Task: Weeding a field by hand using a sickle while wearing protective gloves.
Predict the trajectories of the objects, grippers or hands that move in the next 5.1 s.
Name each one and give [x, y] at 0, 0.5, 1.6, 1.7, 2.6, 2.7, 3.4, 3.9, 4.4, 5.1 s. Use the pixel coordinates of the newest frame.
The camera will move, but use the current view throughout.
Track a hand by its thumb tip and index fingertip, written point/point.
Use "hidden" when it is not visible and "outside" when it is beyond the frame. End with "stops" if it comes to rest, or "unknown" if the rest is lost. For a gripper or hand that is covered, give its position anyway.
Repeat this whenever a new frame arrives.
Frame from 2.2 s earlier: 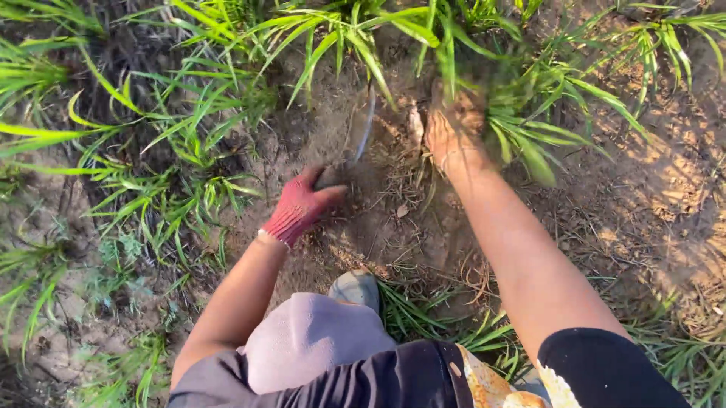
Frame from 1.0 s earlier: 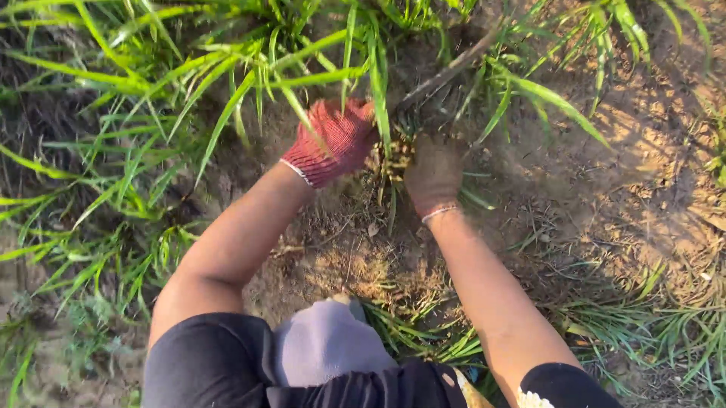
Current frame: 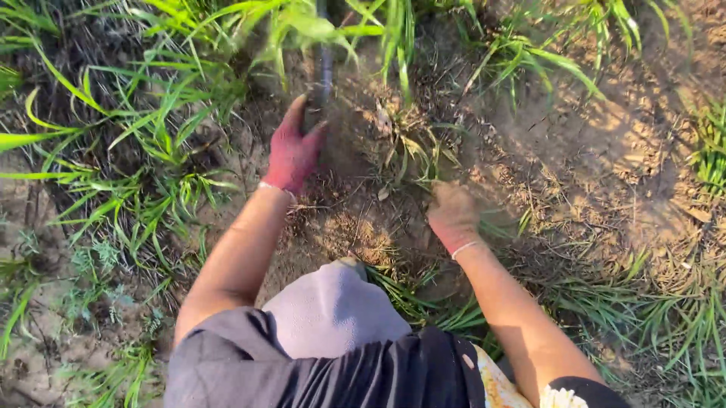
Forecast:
metal sickle: [324, 68] [389, 157] [384, 117] [371, 131] [401, 167] [382, 139] [356, 126] [368, 128] [462, 101] [471, 94]
leafy grass clump: [485, 221] [481, 211] [499, 240] [500, 246] [479, 242] [459, 240] hidden hidden hidden hidden
small grass tuft: [516, 52] [516, 52] [516, 52] [516, 52] [516, 52] [516, 52] [516, 52] [510, 46] [569, 67] [577, 42]
left hand: [343, 148]/[335, 113] [349, 182]/[352, 153] [352, 161]/[357, 133] [359, 165]/[362, 147] [367, 206]/[371, 177] [359, 189]/[361, 155] [308, 150]/[307, 142] [374, 175]/[353, 154] [444, 136]/[432, 119] [473, 147]/[453, 122]
right hand: [433, 197]/[434, 189] [438, 206]/[454, 182] [454, 219]/[457, 213] [459, 216]/[460, 214] [415, 233]/[411, 224] [397, 243]/[391, 228] [555, 176]/[564, 167] [484, 37]/[482, 28] [500, 64]/[486, 55] [498, 30]/[492, 34]

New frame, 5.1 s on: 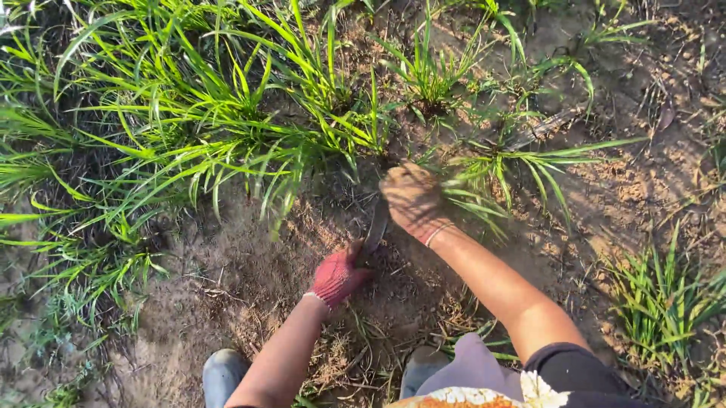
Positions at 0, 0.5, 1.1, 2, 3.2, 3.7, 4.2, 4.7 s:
metal sickle: [375, 227] [350, 189] [399, 147] [379, 192] [358, 221] [319, 194] [380, 247] [419, 129]
small grass tuft: [463, 198] [455, 183] [463, 202] [481, 250] [507, 260] [517, 282] [473, 256] [458, 292]
long-bladed grass tuft: [499, 161] [499, 161] [499, 161] [499, 161] [499, 161] [499, 161] [499, 161] [543, 204]
left hand: [368, 275]/[361, 247] [342, 230]/[337, 199] [375, 165]/[367, 145] [360, 213]/[360, 185] [335, 253]/[333, 225] [335, 252]/[331, 234] [356, 284]/[362, 256] [408, 188]/[405, 161]
right hand: [399, 178]/[394, 181] [341, 190]/[337, 192] [418, 161]/[419, 162] [414, 230]/[412, 222] [442, 252]/[443, 250] [442, 274]/[446, 273] [408, 237]/[418, 232] [490, 169]/[490, 177]

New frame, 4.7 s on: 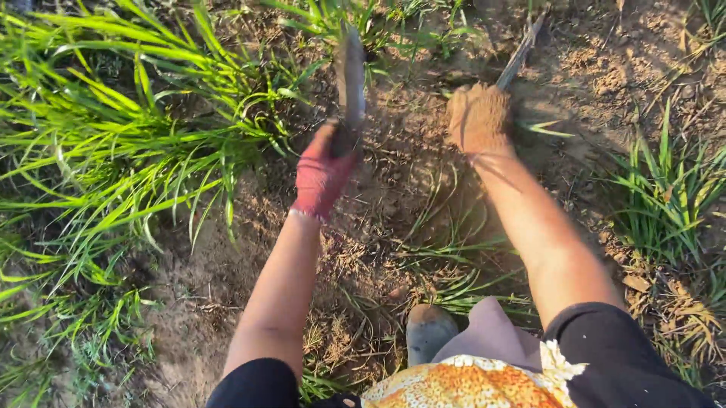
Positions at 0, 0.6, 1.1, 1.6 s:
metal sickle: [352, 85] [418, 103] [425, 114] [404, 27]
long-bladed grass tuft: [520, 125] [489, 114] [487, 112] [489, 126]
left hand: [360, 155]/[349, 126] [403, 155]/[404, 127] [394, 128]/[371, 95] [420, 106]/[419, 73]
right hand: [454, 101]/[457, 110] [459, 99]/[464, 103] [459, 101]/[464, 98] [487, 128]/[494, 130]

